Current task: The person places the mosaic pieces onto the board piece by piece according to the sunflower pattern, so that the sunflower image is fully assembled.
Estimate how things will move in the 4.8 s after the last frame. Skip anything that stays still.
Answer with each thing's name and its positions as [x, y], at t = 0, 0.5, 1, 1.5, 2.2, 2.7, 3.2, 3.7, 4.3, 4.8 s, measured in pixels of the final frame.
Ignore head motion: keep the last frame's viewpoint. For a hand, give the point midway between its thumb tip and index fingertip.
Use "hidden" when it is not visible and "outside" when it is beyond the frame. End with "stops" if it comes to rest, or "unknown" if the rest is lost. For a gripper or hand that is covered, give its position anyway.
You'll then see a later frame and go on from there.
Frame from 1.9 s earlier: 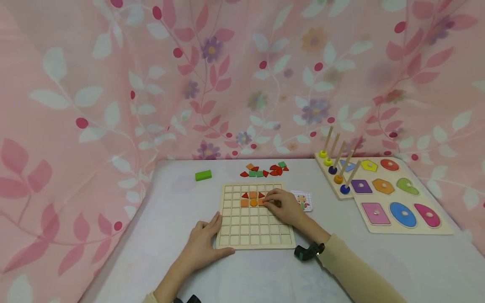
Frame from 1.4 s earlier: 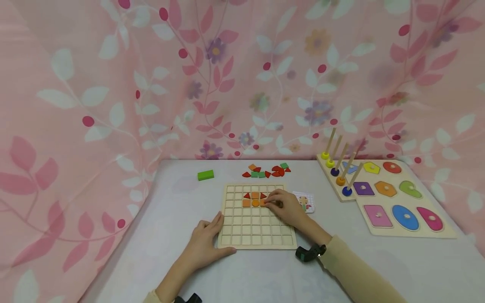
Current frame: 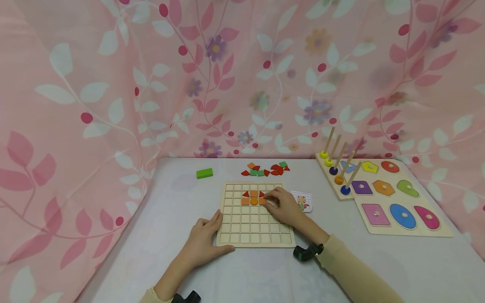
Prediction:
orange square tile: [251, 166] [251, 166] [251, 166] [251, 166] [251, 166] [250, 165] [251, 164] [260, 180] [257, 209] [254, 212]
right hand: [262, 202] [263, 199] [284, 170] [279, 167] [250, 165] [248, 165] [249, 165] [259, 182] [256, 213] [254, 216]

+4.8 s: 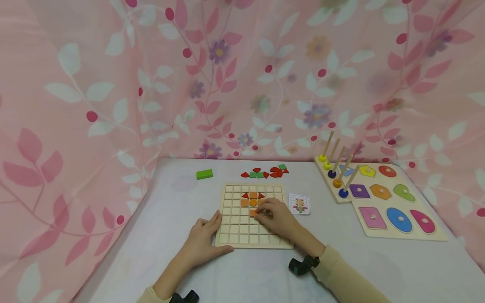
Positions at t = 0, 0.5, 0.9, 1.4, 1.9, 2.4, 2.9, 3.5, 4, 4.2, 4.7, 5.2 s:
red triangle tile: [286, 172] [286, 172] [286, 172] [286, 172] [286, 172] [286, 172] [285, 171] [285, 171] [278, 178] [269, 194] [262, 211] [261, 210]
right hand: [253, 217] [253, 214] [253, 214] [254, 213] [271, 187] [288, 172] [285, 172] [283, 172] [276, 179] [267, 197] [259, 211] [260, 212]

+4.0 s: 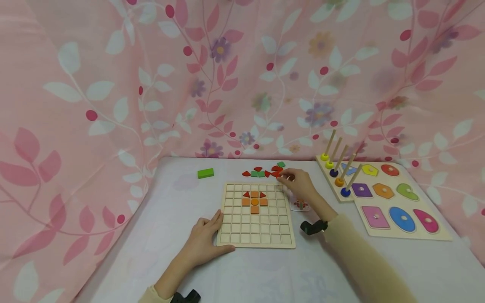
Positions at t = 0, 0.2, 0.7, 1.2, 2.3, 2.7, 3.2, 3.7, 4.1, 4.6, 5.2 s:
red triangle tile: [280, 178] [271, 193] [264, 210] stops
right hand: [278, 178] [268, 196] [261, 210] [262, 211] [265, 203] [266, 201] [270, 181] [282, 168] [268, 168] [277, 162] [279, 167]

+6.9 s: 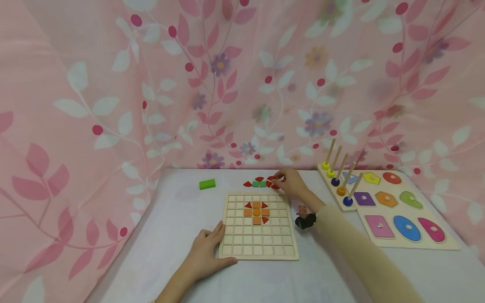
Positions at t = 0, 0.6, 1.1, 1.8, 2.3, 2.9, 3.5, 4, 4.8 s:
red triangle tile: [275, 181] [257, 201] [251, 217] stops
right hand: [272, 180] [254, 205] [249, 219] [246, 221] [247, 222] [248, 223] [262, 209] [264, 213] [267, 207]

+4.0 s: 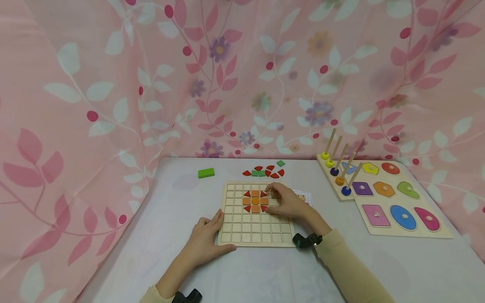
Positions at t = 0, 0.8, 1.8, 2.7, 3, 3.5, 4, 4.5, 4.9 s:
green square tile: [280, 163] [280, 163] [280, 163] [280, 163] [280, 162] [282, 162] [277, 175] [263, 200] [257, 216]
right hand: [263, 202] [266, 196] [289, 164] [280, 162] [281, 163] [283, 162] [278, 178] [262, 204] [256, 220]

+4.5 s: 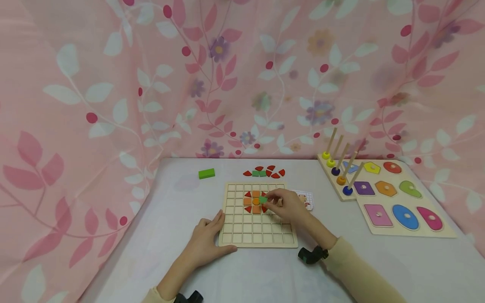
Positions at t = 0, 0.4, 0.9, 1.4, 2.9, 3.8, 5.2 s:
green square tile: [263, 199] [257, 216] stops
right hand: [263, 203] [257, 220] [255, 222] [254, 221] [262, 199] [267, 173] [261, 173]

